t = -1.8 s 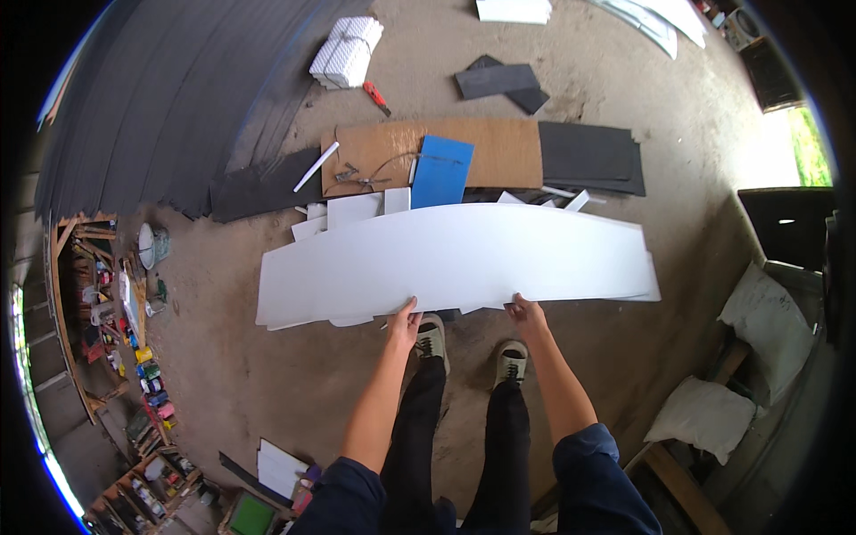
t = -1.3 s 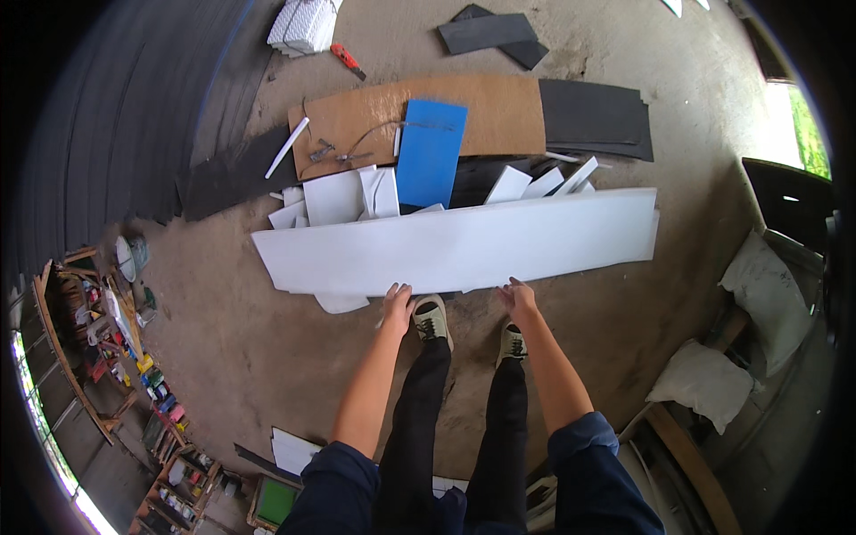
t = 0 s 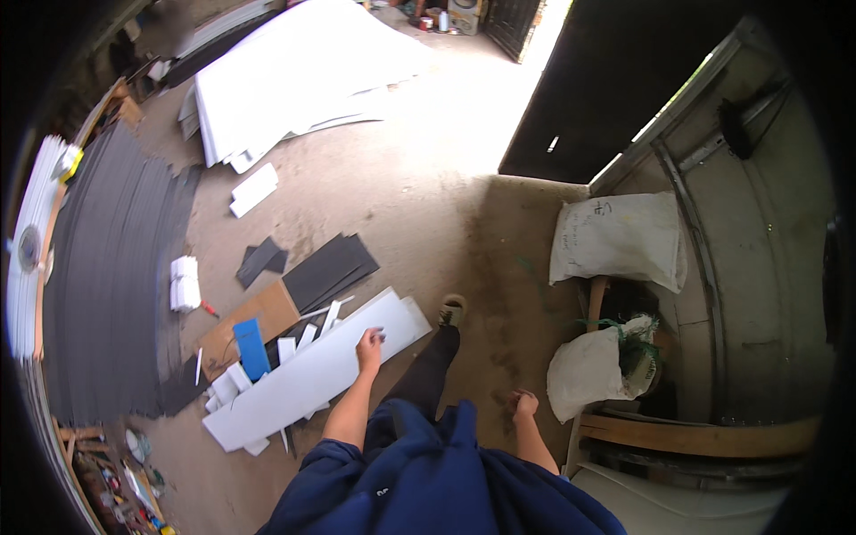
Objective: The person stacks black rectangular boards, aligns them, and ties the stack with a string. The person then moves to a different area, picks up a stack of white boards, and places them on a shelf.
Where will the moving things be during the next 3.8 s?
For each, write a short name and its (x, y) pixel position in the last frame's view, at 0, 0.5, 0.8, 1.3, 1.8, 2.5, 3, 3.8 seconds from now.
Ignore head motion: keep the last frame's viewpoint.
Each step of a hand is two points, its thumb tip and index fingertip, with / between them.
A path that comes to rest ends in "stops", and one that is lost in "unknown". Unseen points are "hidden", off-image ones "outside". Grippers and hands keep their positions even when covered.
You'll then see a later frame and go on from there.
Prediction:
left hand: (375, 336)/(380, 330) (380, 240)/(381, 235) (348, 227)/(350, 225) (378, 253)/(375, 254) (253, 202)/(251, 206) (229, 245)/(228, 250) (188, 302)/(190, 307) (187, 221)/(193, 222)
right hand: (520, 394)/(516, 388) (548, 250)/(543, 249) (501, 191)/(500, 192) (400, 111)/(399, 114) (322, 120)/(323, 123) (223, 161)/(224, 163) (131, 249)/(133, 252) (147, 361)/(151, 361)

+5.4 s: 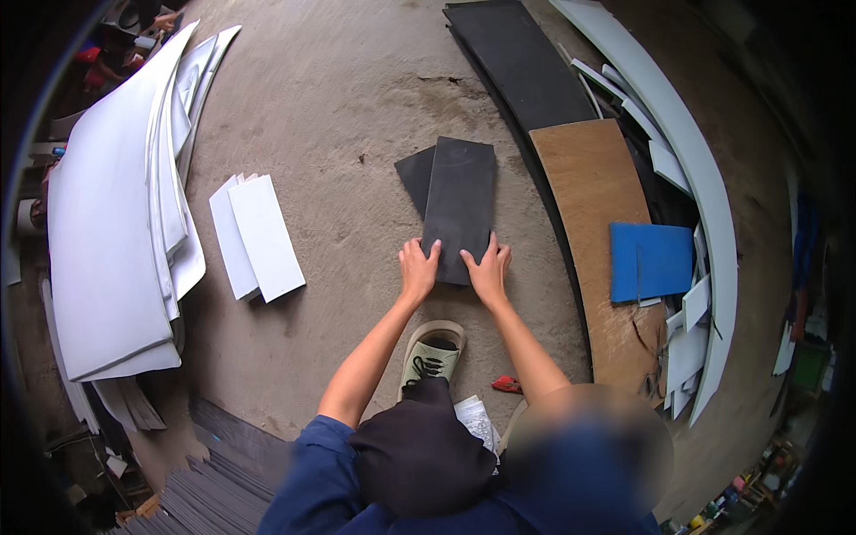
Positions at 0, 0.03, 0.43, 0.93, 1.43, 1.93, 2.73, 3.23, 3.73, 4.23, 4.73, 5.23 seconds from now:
long white foam sheet: (698, 167) (698, 167) (698, 167) (698, 167) (698, 167) (698, 167) (698, 167) (698, 167) (698, 167) (698, 167) (698, 167) (719, 236)
black rectangular board: (459, 210) (459, 211) (461, 209) (453, 207) (392, 203) (290, 232) (302, 238) (277, 246) (266, 248) (281, 232) stops
black rectangular board: (417, 179) (417, 179) (420, 183) (416, 183) (407, 174) (345, 183) (269, 200) hidden hidden hidden hidden hidden
stack of small white boards: (258, 237) (258, 237) (258, 237) (258, 237) (254, 234) (268, 232) (289, 235) (291, 206) (294, 225) (306, 215) stops
left hand: (437, 243)/(417, 236) (438, 244)/(418, 237) (445, 248)/(424, 229) (438, 252)/(421, 231) (283, 263)/(256, 259) (267, 262)/(245, 260) (310, 285)/(287, 271) (296, 271)/(261, 265) (294, 242)/(249, 235) (465, 222)/(480, 193) (644, 234)/(648, 227) (682, 226)/(672, 204)
right hand: (462, 254)/(493, 232) (463, 252)/(494, 231) (471, 242)/(500, 226) (464, 238)/(496, 227) (419, 229)/(433, 208) (310, 243)/(322, 226) (319, 264)/(339, 228) (313, 268)/(309, 219) (402, 259)/(395, 219) (688, 327)/(690, 314) (700, 278)/(718, 274) (712, 297)/(721, 282)

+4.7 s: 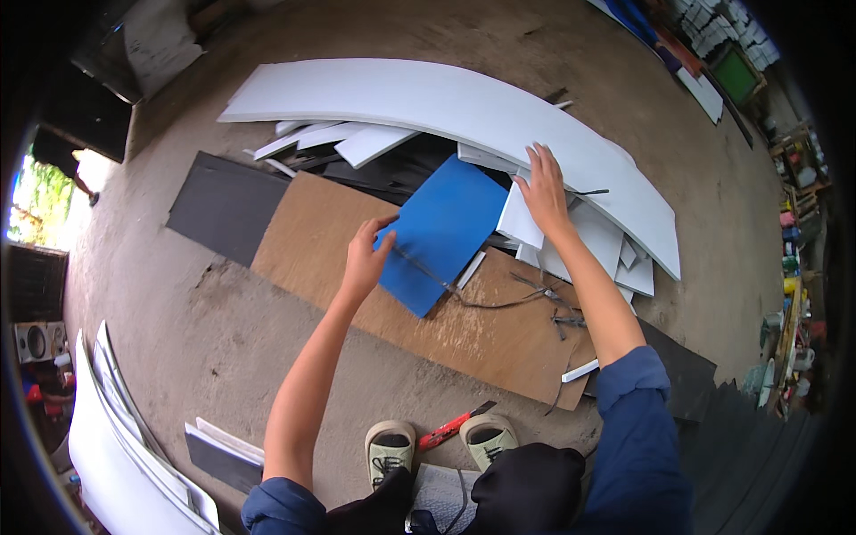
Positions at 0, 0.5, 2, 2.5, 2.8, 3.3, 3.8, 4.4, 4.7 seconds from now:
long white foam sheet: (468, 107) (496, 118) (520, 333) (507, 303) (505, 308) (499, 373) (502, 367) stops
tangled black string: (508, 300) (508, 300) (508, 300) (508, 300) (508, 300) (508, 300) (528, 290) (618, 196) (612, 188)
left hand: (394, 233)/(397, 219) (422, 179)/(407, 167) (342, 324)/(291, 334) (471, 256)/(472, 217) (501, 236)/(488, 222) (461, 291)/(450, 292) (505, 299)/(504, 278) (604, 170)/(592, 167) (581, 174)/(559, 160)
right hand: (518, 178)/(530, 152) (548, 178)/(539, 155) (612, 413)/(625, 396) (575, 268)/(592, 248) (595, 260)/(598, 266) (571, 325)/(583, 327) (545, 301)/(567, 281) (662, 199)/(664, 202) (624, 207)/(625, 213)

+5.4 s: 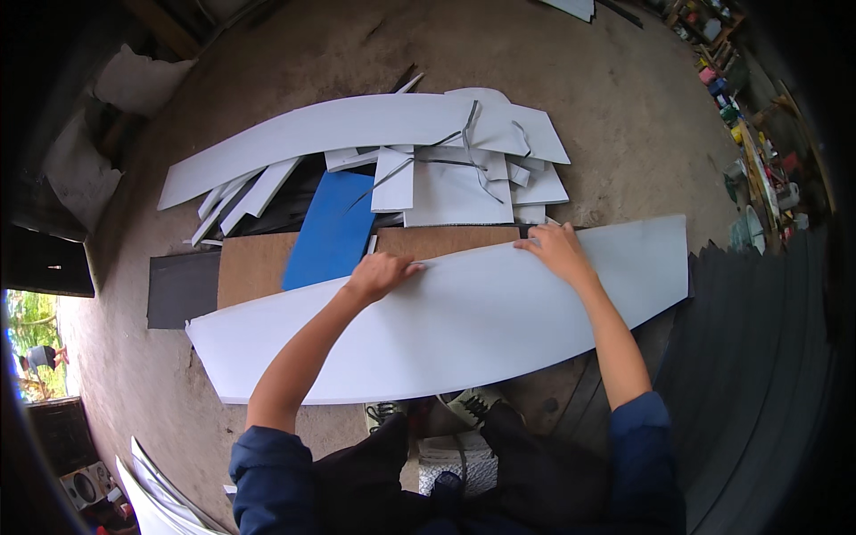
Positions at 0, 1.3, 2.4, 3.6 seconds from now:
long white foam sheet: (455, 321) (431, 339) (414, 299) (376, 285)
blue rectangular board: (332, 231) (332, 231) (332, 231) (279, 180)
left hand: (420, 269)/(405, 267) (421, 283)/(406, 277) (345, 264)/(331, 241) (286, 193)/(267, 201)
right hand: (518, 246)/(538, 246) (503, 211)/(512, 188) (542, 207)/(553, 208) (370, 244)/(381, 219)

